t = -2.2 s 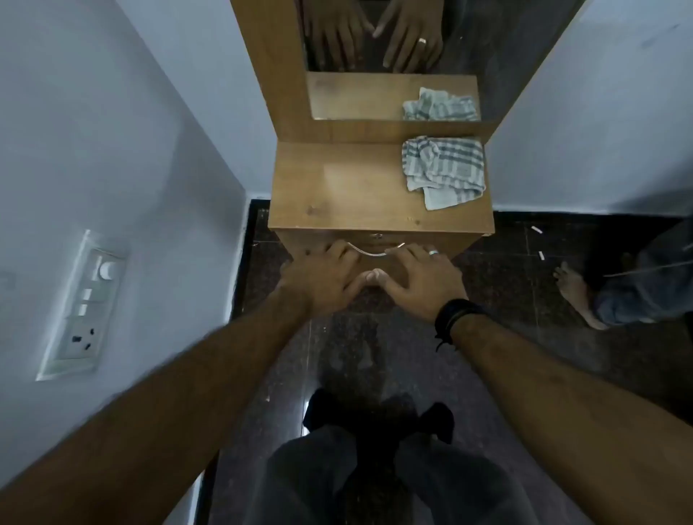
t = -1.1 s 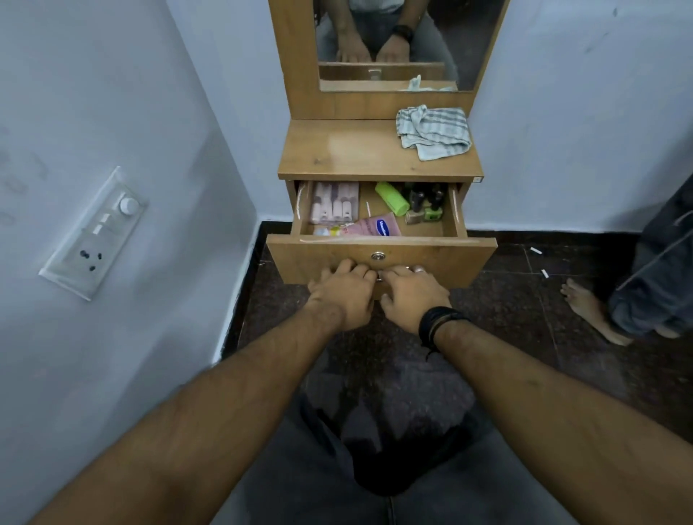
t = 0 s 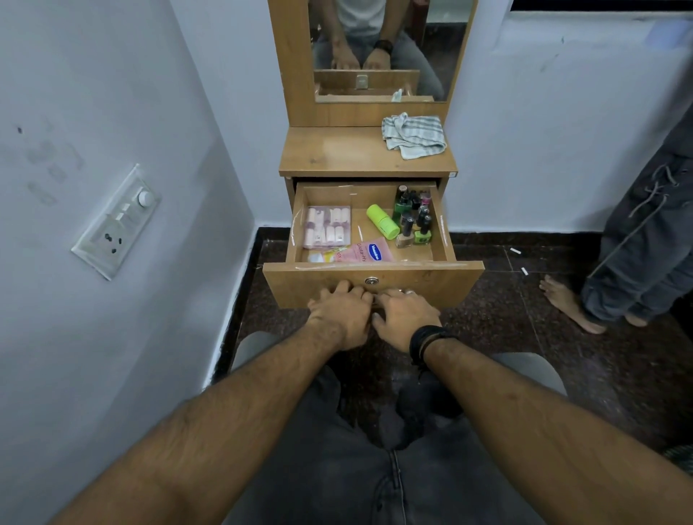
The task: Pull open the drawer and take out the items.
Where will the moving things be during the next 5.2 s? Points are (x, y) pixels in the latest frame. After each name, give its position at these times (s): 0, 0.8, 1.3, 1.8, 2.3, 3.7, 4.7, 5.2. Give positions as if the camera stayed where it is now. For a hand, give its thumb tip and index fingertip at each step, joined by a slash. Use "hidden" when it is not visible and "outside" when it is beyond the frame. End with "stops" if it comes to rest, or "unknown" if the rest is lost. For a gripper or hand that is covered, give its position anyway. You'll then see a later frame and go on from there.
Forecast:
clear box of pink tubes: (327, 226) (327, 226) (327, 226) (331, 216) (337, 196) (308, 139) (309, 134) (308, 132)
left hand: (370, 325)/(364, 306) (342, 231)/(354, 223) (328, 231)/(325, 222) (328, 229)/(325, 216) (343, 204)/(319, 193) (299, 158)/(283, 148) (288, 149)/(285, 145) (289, 148)/(283, 142)
right hand: (373, 315)/(377, 306) (363, 222)/(372, 228) (332, 222)/(340, 226) (336, 216)/(340, 217) (358, 197)/(353, 199) (321, 158)/(328, 149) (331, 146)/(331, 140) (329, 149)/(332, 136)

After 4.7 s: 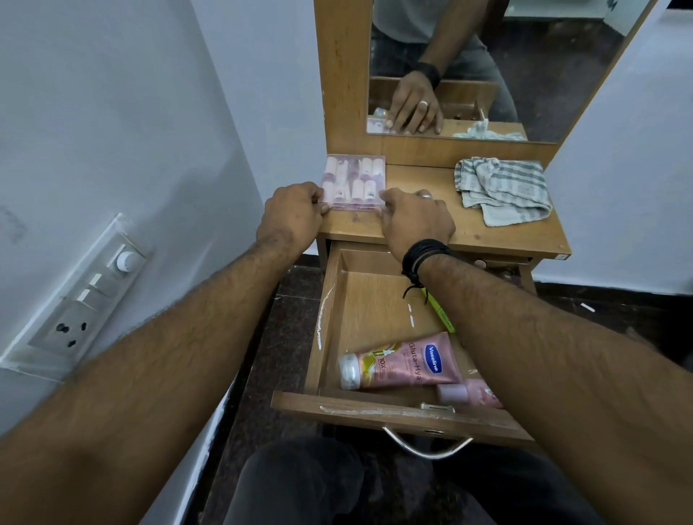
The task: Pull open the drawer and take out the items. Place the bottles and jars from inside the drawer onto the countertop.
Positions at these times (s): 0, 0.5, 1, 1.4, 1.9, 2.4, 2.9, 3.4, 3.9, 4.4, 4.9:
pink Vaseline tube: (402, 363) (402, 363) (402, 363) (402, 363) (409, 341) (369, 179) (330, 166) stops
lime green cylindrical bottle: (441, 313) (441, 313) (441, 313) (441, 313) (441, 313) (441, 313) (441, 313) (441, 313) (441, 313) (440, 302) (439, 291)
left hand: (324, 200)/(319, 192) (325, 200)/(317, 188) (381, 256)/(377, 251) (398, 371)/(390, 352) (395, 370)/(376, 343) (378, 213)/(355, 184) (339, 191)/(316, 163) (337, 208)/(309, 178) (346, 214)/(296, 172) (395, 297)/(393, 277) (402, 312)/(408, 301)
right hand: (385, 202)/(384, 190) (380, 205)/(387, 185) (398, 263)/(394, 256) (404, 364)/(407, 365) (413, 354)/(420, 365) (359, 238)/(374, 217) (340, 209)/(348, 188) (340, 213)/(347, 195) (345, 220)/(358, 204) (394, 300)/(417, 280) (414, 316)/(436, 297)

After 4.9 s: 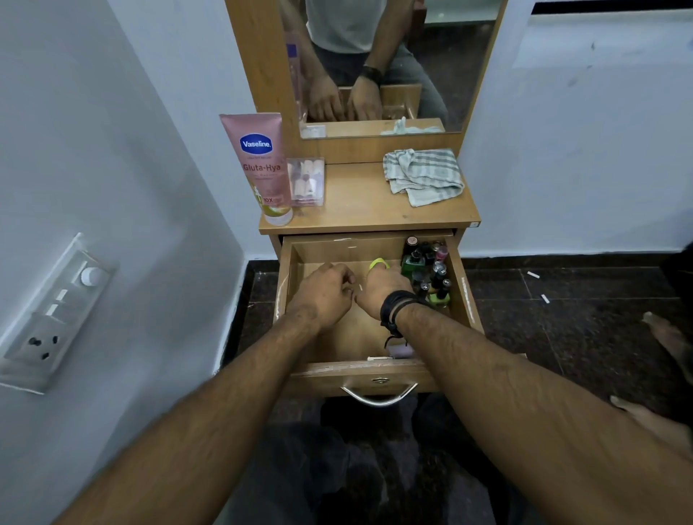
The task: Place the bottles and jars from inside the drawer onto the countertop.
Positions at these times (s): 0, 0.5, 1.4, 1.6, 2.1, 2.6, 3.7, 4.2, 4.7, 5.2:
lime green cylindrical bottle: (379, 266) (358, 289) (327, 220) (329, 214) (327, 205) (313, 188) stops
left hand: (349, 288)/(354, 278) (342, 300)/(343, 277) (328, 237)/(316, 227) (329, 234)/(319, 225) (324, 219)/(307, 196) (306, 225)/(302, 200) (338, 232)/(338, 210) (413, 289)/(417, 279) (425, 286)/(426, 279) (424, 288)/(425, 279)
right hand: (362, 291)/(381, 274) (381, 296)/(376, 278) (324, 226)/(364, 197) (319, 227)/(330, 218) (329, 220)/(332, 187) (308, 208)/(319, 203) (363, 220)/(367, 205) (453, 274)/(448, 271) (447, 287)/(450, 279) (444, 287)/(445, 282)

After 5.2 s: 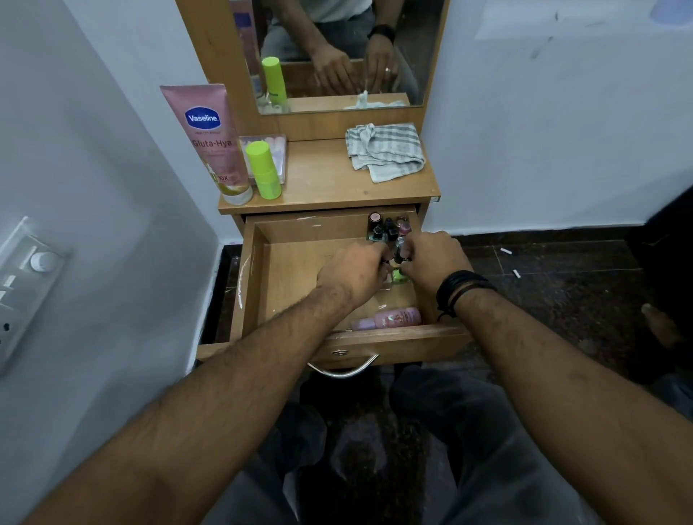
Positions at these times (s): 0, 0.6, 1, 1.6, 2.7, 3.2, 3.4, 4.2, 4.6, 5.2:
beige nail polish bottle: (386, 273) (350, 237) (314, 141) hidden (305, 118) stops
lime green nail polish bottle: (400, 272) (380, 233) (340, 129) (327, 128) (325, 118) stops
mauve glitter nail polish bottle: hidden (380, 260) (380, 260) (380, 260) (380, 260) (382, 261) (382, 261) (384, 263) (340, 178) (314, 142)
yellow nail polish bottle: hidden (399, 259) (399, 259) (399, 259) (399, 259) (399, 259) (399, 259) (400, 266) (374, 186) (333, 138)
left hand: (384, 263)/(386, 255) (356, 205)/(361, 196) (307, 113)/(311, 103) (300, 111)/(300, 99) (346, 138)/(352, 135) (378, 254)/(381, 246) (377, 257)/(382, 250) (378, 261)/(380, 254) (342, 167)/(342, 148) (304, 118)/(305, 111)
right hand: (404, 262)/(405, 256) (389, 206)/(386, 205) (350, 98)/(344, 103) (328, 102)/(326, 106) (373, 141)/(369, 147) (406, 241)/(405, 237) (403, 247)/(402, 239) (403, 252)/(402, 249) (383, 169)/(380, 167) (335, 109)/(333, 109)

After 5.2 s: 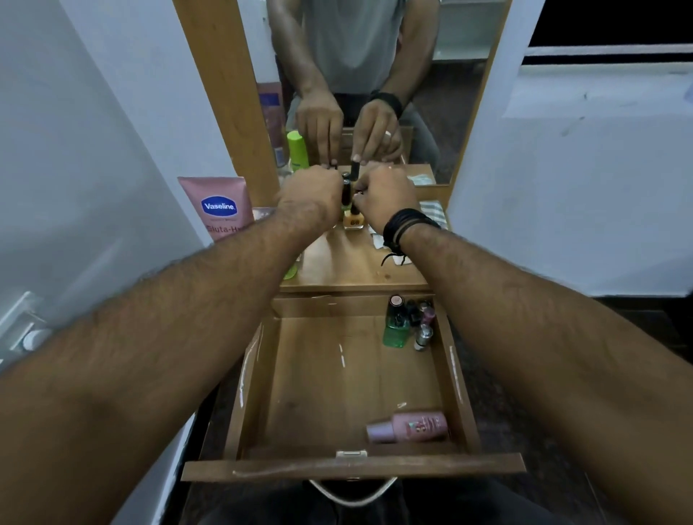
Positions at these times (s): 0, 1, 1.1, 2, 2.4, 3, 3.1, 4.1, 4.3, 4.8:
clear green bottle with black cap: (396, 330) (396, 330) (396, 330) (396, 330) (396, 330) (397, 334) (396, 333) (395, 331) (394, 332) (363, 296)
small silver bottle: (423, 337) (423, 337) (423, 337) (423, 337) (423, 337) (422, 340) (421, 339) (423, 338) (423, 342) (410, 318)
left hand: (326, 199)/(327, 190) (323, 199)/(330, 190) (337, 205)/(342, 195) (396, 329)/(393, 306) (401, 315)/(405, 308) (400, 313)/(406, 305) (399, 313)/(406, 306) (389, 333)/(389, 310) (388, 334)/(389, 311) (354, 295)/(358, 269)
right hand: (359, 191)/(356, 189) (357, 188)/(359, 180) (371, 193)/(369, 183) (429, 341)/(437, 330) (425, 337)/(435, 329) (422, 335)/(432, 329) (422, 334)/(431, 329) (418, 341)/(431, 328) (416, 345)/(431, 329) (410, 311)/(419, 301)

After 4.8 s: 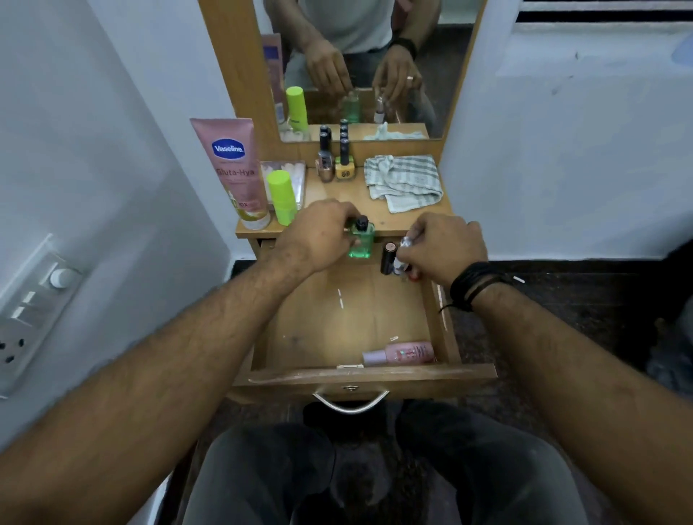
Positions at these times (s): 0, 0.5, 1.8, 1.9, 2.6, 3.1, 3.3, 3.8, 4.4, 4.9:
clear green bottle with black cap: (361, 239) (334, 176) (335, 170) (335, 169) (336, 169) (327, 174) stops
small silver bottle: (403, 257) (361, 180) (344, 175) stops
left hand: (353, 235)/(356, 214) (325, 175)/(321, 156) (326, 183)/(312, 156) (325, 184)/(312, 157) (324, 182)/(312, 147) (364, 204)/(370, 187) (382, 241)/(385, 235) (402, 273)/(407, 259) (409, 273)/(409, 267) (401, 271)/(402, 267)
right hand: (402, 250)/(411, 242) (364, 178)/(367, 171) (354, 162)/(348, 162) (354, 163)/(348, 162) (356, 167)/(353, 158) (412, 206)/(410, 194) (435, 241)/(430, 234) (423, 263)/(420, 255) (417, 263)/(421, 262) (414, 270)/(422, 267)

